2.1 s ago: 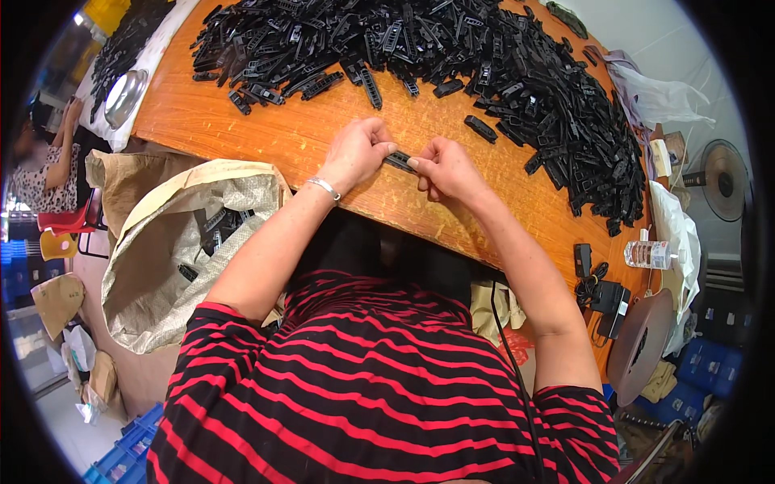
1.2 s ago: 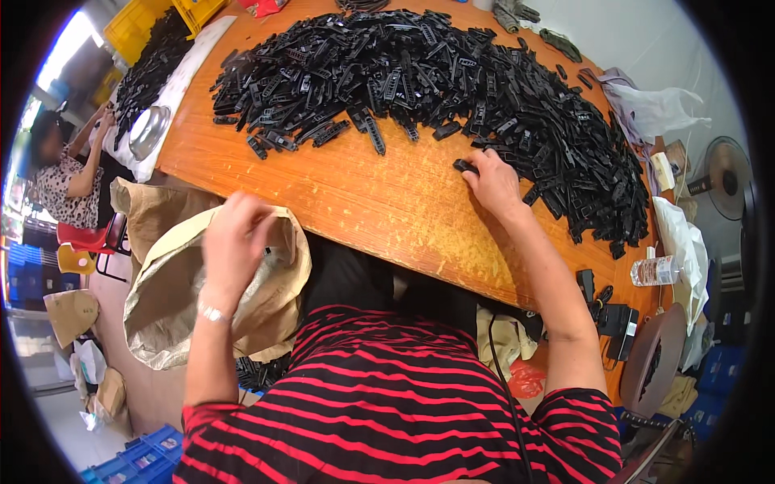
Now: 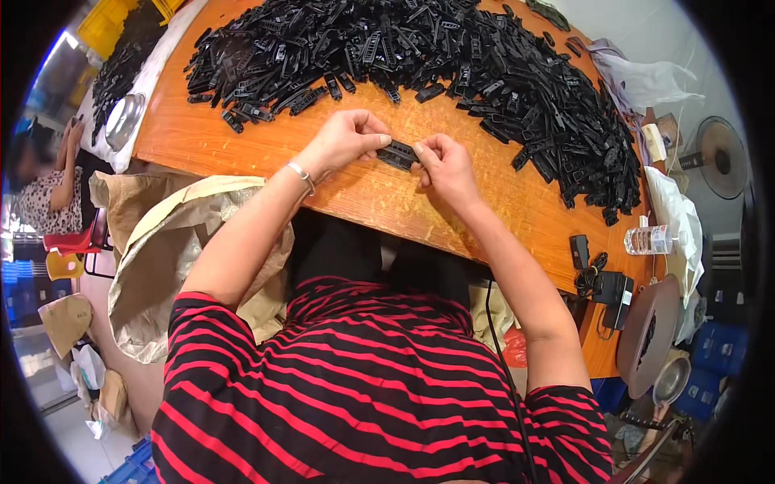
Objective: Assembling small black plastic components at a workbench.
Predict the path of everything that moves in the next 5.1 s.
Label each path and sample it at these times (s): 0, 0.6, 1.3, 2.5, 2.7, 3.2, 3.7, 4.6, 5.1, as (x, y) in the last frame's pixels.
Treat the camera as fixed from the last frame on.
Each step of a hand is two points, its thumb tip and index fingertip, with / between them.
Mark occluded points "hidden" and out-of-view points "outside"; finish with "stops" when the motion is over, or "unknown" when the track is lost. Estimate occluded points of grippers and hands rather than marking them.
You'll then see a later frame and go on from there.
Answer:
black plastic clip base: hidden (495, 131) (494, 130) (363, 167) (357, 168) (372, 168) (371, 167) (351, 180) hidden
black slotted plastic lever: hidden hidden hidden (327, 112) (356, 113) (375, 155) (371, 159) (351, 176) hidden
black plastic clip base: hidden hidden hidden (465, 133) (465, 133) (465, 133) (465, 133) (465, 133) (449, 122)
left hand: (391, 139)/(386, 135) (388, 146)/(379, 145) (216, 223)/(207, 220) (328, 125)/(312, 117) (359, 126)/(342, 127) (361, 142)/(355, 140) (361, 150)/(351, 153) (331, 166)/(318, 170) (248, 191)/(243, 180)
right hand: (415, 143)/(417, 152) (404, 156)/(415, 162) (490, 139)/(499, 127) (367, 160)/(372, 144) (358, 148)/(370, 123) (390, 155)/(390, 162) (384, 159)/(391, 160) (391, 161)/(401, 163) (459, 131)/(451, 109)

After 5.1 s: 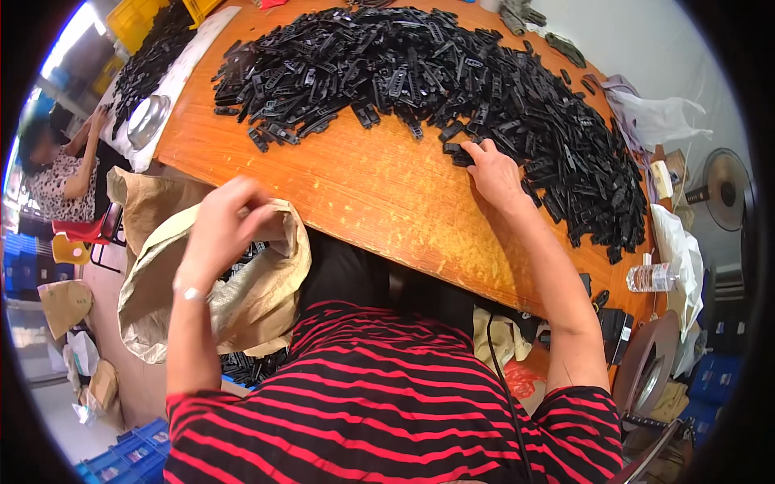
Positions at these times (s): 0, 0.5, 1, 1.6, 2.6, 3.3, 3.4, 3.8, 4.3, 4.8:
black plastic clip base: (464, 159) (425, 177) (395, 197) (397, 197) (394, 209) hidden hidden hidden hidden hidden
black slotted plastic lever: hidden (359, 127) (388, 182) (399, 190) (394, 205) hidden hidden hidden hidden hidden
black plastic clip base: (454, 148) (454, 148) (454, 148) (454, 148) (454, 148) (436, 148) (432, 153) (421, 174) (408, 191) (406, 197)
black slotted plastic lever: hidden hidden hidden hidden hidden hidden hidden (373, 127) (377, 149) (399, 168)
left hand: (268, 211)/(264, 201) (353, 121)/(360, 118) (385, 175)/(385, 173) (392, 179)/(384, 180) (379, 198)/(367, 194) (333, 155)/(329, 143) (358, 133)/(360, 119) (369, 131)/(372, 121) (374, 150)/(371, 147) (387, 168)/(390, 161)
right hand: (472, 167)/(466, 145) (430, 187)/(431, 173) (407, 178)/(410, 155) (410, 194)/(415, 195) (403, 208)/(412, 208) (437, 160)/(442, 142) (435, 162)/(438, 142) (423, 179)/(425, 163) (417, 193)/(422, 188) (420, 179)/(416, 184)

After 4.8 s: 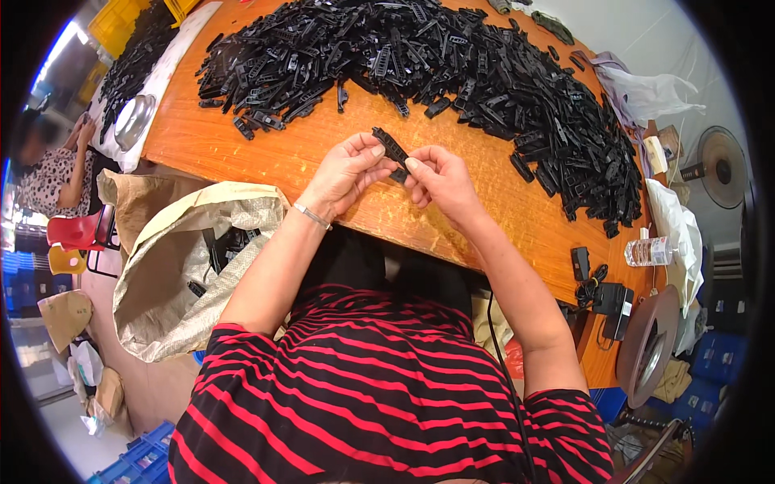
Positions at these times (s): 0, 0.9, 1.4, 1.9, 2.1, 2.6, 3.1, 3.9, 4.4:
black slotted plastic lever: (390, 146) (401, 174) (397, 178) hidden hidden hidden hidden hidden hidden
black plastic clip base: (437, 106) (437, 106) (437, 106) (435, 110) (433, 114) (432, 151) (423, 175) (399, 186) (402, 191)
black slotted plastic lever: hidden hidden hidden hidden hidden hidden hidden (375, 138) (343, 152)
left hand: (378, 147)/(381, 140) (393, 162)/(385, 162) (389, 172)/(376, 169) (202, 233)/(197, 226) (315, 159)/(315, 139) (408, 109)/(440, 83) (376, 137)/(399, 120) (384, 148)/(378, 132) (336, 134)/(345, 133)
right hand: (412, 157)/(408, 162) (410, 177)/(419, 183) (409, 181)/(422, 184) (444, 122)/(439, 113) (443, 113)/(435, 106) (436, 160)/(431, 141) (423, 172)/(414, 158) (411, 192)/(417, 178) (334, 101)/(335, 93)

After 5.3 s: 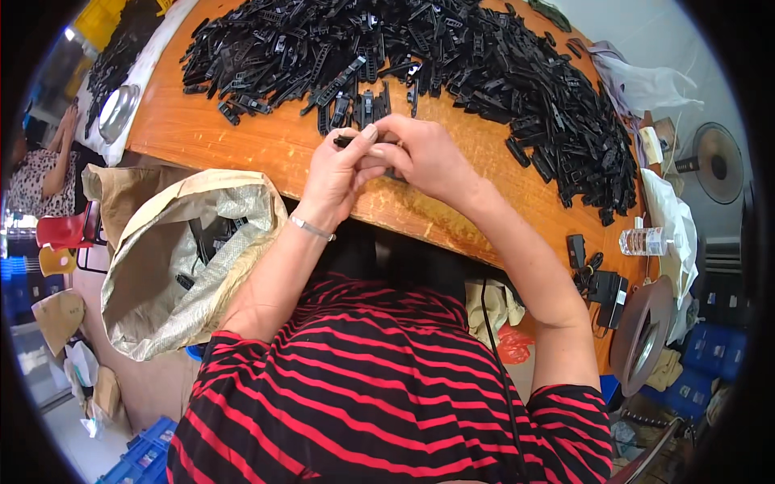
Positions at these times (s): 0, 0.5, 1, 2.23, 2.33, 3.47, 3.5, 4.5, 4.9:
black slotted plastic lever: (361, 140) (398, 161) (396, 165) hidden hidden hidden hidden hidden hidden
black plastic clip base: hidden hidden hidden (452, 144) (423, 146) (394, 154) (394, 154) (398, 155) (394, 168)
black slotted plastic lever: hidden hidden hidden hidden hidden (396, 146) (397, 146) (398, 149) (391, 162)
left hand: (371, 130)/(365, 134) (391, 148)/(386, 148) (387, 154)/(376, 155) (269, 187)/(264, 186) (326, 162)/(314, 157) (387, 133)/(382, 134) (388, 134)/(381, 136) (388, 147)/(374, 136) (391, 174)/(385, 164)
right hand: (376, 144)/(378, 133) (405, 158)/(411, 162) (404, 163)/(414, 164) (452, 151)/(460, 138) (422, 155)/(431, 140) (405, 145)/(412, 151) (405, 146)/(412, 152) (405, 150)/(417, 153) (406, 171)/(407, 165)

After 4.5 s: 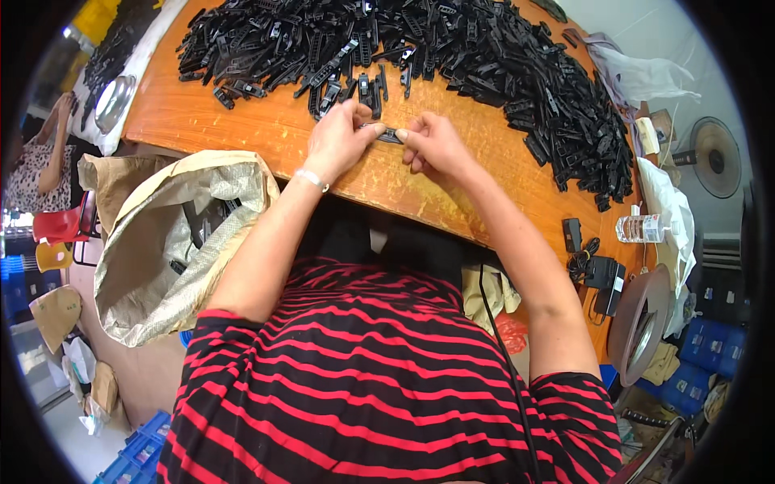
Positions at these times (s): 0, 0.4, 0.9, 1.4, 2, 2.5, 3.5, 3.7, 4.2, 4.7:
black plastic clip base: (390, 138) (386, 150) (375, 165) hidden hidden hidden hidden hidden hidden hidden
black slotted plastic lever: (390, 132) (383, 144) (374, 159) hidden hidden hidden hidden hidden hidden hidden
black plastic clip base: hidden hidden hidden (482, 92) (422, 110) (365, 155) (373, 154) (373, 156) (373, 153) (340, 175)
black slotted plastic lever: hidden hidden hidden hidden (347, 95) (354, 92) (374, 147) (374, 149) (373, 146) (341, 171)
left hand: (381, 130)/(366, 119) (383, 156)/(377, 146) (370, 173)/(370, 159) (190, 231)/(184, 214) (341, 115)/(331, 106) (347, 111)/(336, 114) (365, 136)/(359, 137) (365, 139)/(357, 140) (366, 135)/(349, 136) (318, 161)/(303, 162)
right hand: (397, 133)/(409, 136) (399, 153)/(399, 147) (386, 172)/(389, 168) (479, 98)/(485, 83) (421, 116)/(425, 104) (373, 154)/(378, 147) (385, 149)/(390, 152) (384, 149)/(391, 153) (383, 146)/(398, 153) (392, 152)/(400, 156)

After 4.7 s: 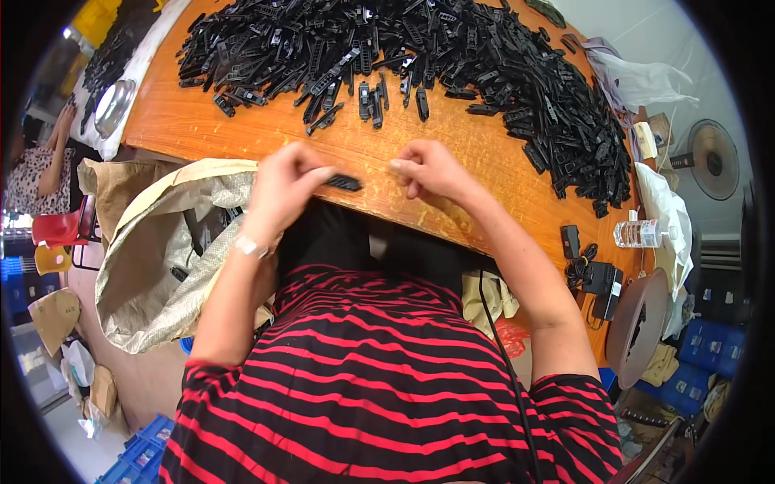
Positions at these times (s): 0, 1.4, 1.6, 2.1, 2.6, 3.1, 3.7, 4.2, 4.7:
black plastic clip base: (421, 104) (421, 104) (421, 104) (388, 161) (391, 162) hidden hidden hidden hidden
black plastic clip base: hidden hidden hidden hidden hidden hidden (408, 125) (393, 148) (397, 150)
black slotted plastic lever: (364, 100) (364, 100) (364, 100) (364, 100) (364, 100) (364, 100) (367, 87) (388, 105) (398, 141)
left hand: (322, 170)/(307, 171) (391, 135)/(388, 126) (389, 133)/(386, 132) (381, 143)/(373, 143) (376, 149)/(366, 147) (217, 219)/(208, 217) (372, 100)/(364, 90) (385, 108)/(378, 99) (390, 130)/(386, 126)
right hand: (394, 161)/(402, 165) (406, 138)/(405, 126) (404, 148)/(406, 146) (399, 153)/(408, 158) (396, 156)/(410, 159) (429, 125)/(436, 126) (415, 129)/(421, 127) (402, 123)/(399, 126) (410, 140)/(410, 146)

